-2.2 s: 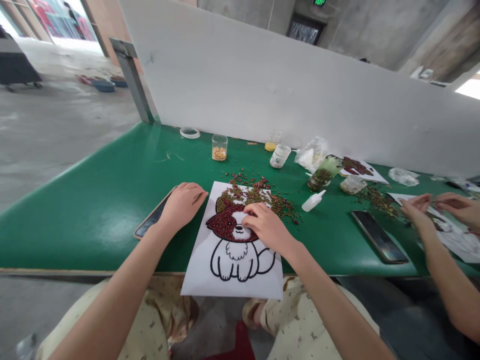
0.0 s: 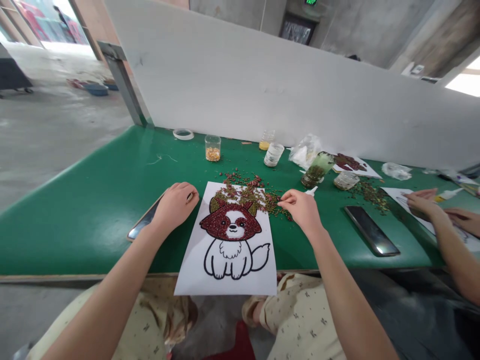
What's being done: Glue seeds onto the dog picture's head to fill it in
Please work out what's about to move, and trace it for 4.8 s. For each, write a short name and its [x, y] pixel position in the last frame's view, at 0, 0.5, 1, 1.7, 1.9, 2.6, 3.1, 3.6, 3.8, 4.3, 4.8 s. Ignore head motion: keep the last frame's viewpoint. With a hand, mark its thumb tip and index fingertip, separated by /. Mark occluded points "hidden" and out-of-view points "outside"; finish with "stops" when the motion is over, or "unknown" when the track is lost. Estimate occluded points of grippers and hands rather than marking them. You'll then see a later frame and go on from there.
small white glue bottle with yellow label: [311, 192] [311, 192] [311, 192] [296, 188] [277, 200] [263, 200] [242, 200] [248, 211] [249, 213] stops
left hand: [196, 195]/[196, 200] [199, 196]/[200, 200] [203, 195]/[195, 205] [194, 185]/[192, 198] [204, 193]/[203, 204] [263, 211]/[263, 187] [250, 209]/[243, 197] [252, 216]/[252, 206] [248, 219]/[252, 208] [254, 222]/[253, 211] [253, 225]/[251, 212]
right hand: [280, 202]/[282, 202] [289, 204]/[281, 202] [313, 200]/[320, 188] [290, 193]/[295, 191] [273, 202]/[282, 199] [254, 204]/[262, 173] [229, 220]/[240, 180] [240, 229]/[239, 204] [239, 231]/[239, 203] [240, 227]/[239, 197] [235, 226]/[237, 197]

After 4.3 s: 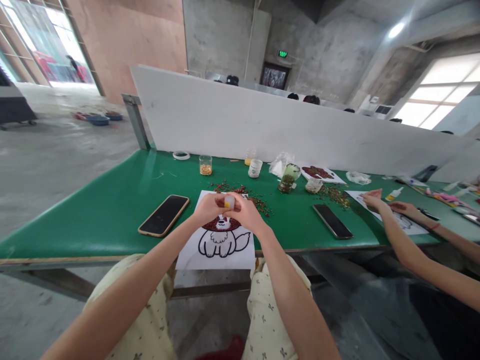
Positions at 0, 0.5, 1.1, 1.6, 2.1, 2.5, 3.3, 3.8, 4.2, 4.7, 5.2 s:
left hand: [234, 210]/[235, 205] [233, 213]/[233, 206] [234, 213]/[233, 207] [231, 215]/[233, 208] [232, 215]/[233, 210] [231, 212]/[233, 208] [231, 211]/[232, 209] [232, 212]/[232, 209] [232, 206]/[235, 193] [238, 213]/[239, 196] [238, 210]/[234, 191]
right hand: [225, 215]/[224, 195] [221, 215]/[223, 196] [222, 214]/[224, 199] [222, 214]/[224, 202] [223, 213]/[224, 201] [224, 211]/[225, 198] [223, 212]/[226, 195] [224, 211]/[226, 197] [232, 201]/[230, 187] [231, 202]/[233, 195] [233, 198]/[233, 195]

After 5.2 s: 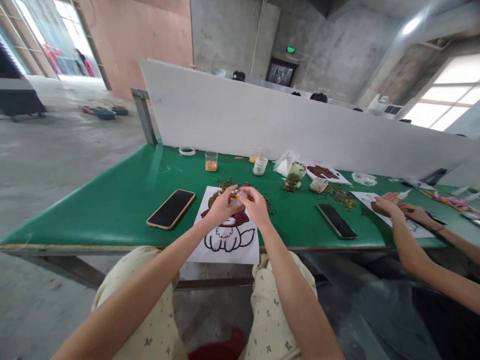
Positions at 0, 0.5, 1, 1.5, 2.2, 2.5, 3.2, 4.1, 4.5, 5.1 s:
left hand: [243, 206]/[239, 187] [240, 206]/[238, 201] [242, 205]/[242, 199] [238, 206]/[239, 200] [238, 206]/[237, 202] stops
right hand: [239, 194]/[239, 191] [234, 199]/[233, 190] [233, 210]/[231, 192] [229, 209]/[229, 195] [230, 212]/[228, 197] stops

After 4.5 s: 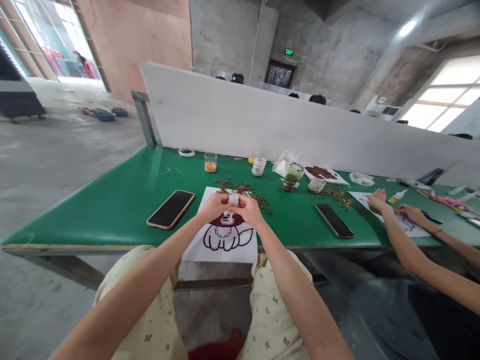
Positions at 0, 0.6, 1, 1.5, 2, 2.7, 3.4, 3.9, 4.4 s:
left hand: [234, 207]/[236, 205] [234, 207]/[236, 204] [234, 208]/[236, 206] [234, 208]/[236, 206] [235, 209]/[237, 206] [231, 208]/[233, 206] [232, 209]/[233, 208] [234, 207]/[236, 205] [233, 196]/[235, 187]

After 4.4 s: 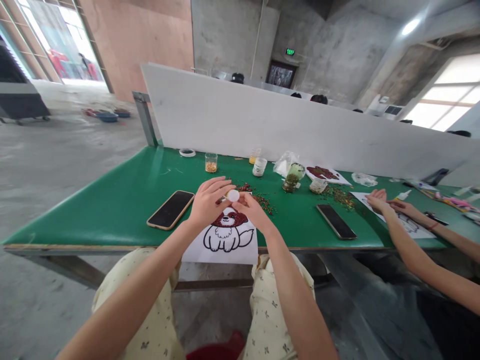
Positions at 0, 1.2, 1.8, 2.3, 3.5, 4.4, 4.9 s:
small white glue bottle with yellow label: [233, 196] [277, 191] stops
left hand: [233, 196]/[236, 187] [211, 183]/[218, 165] [216, 211]/[225, 217] [193, 209]/[196, 213] [191, 219]/[194, 229] [185, 220]/[192, 230] [185, 218]/[192, 229]
right hand: [232, 203]/[232, 198] [271, 198]/[274, 195] [273, 193]/[276, 192] [277, 193]/[276, 193] [262, 200]/[262, 203] [231, 215]/[232, 216] [232, 217]/[233, 218]

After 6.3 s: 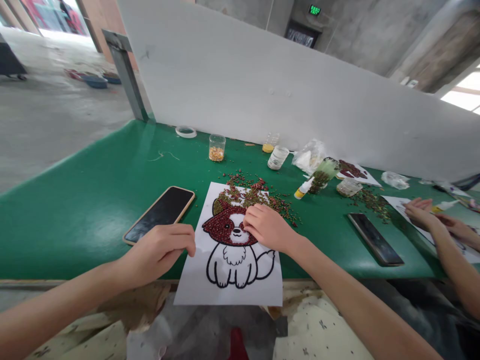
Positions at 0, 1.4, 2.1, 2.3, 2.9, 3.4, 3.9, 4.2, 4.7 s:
right hand: [245, 227]/[248, 229] [244, 232]/[246, 230] [245, 227]/[248, 227] [244, 230]/[246, 230] [276, 197]/[274, 202] [295, 206]/[295, 208] [295, 207]/[288, 203] [295, 207]/[287, 203] [292, 208]/[287, 208]

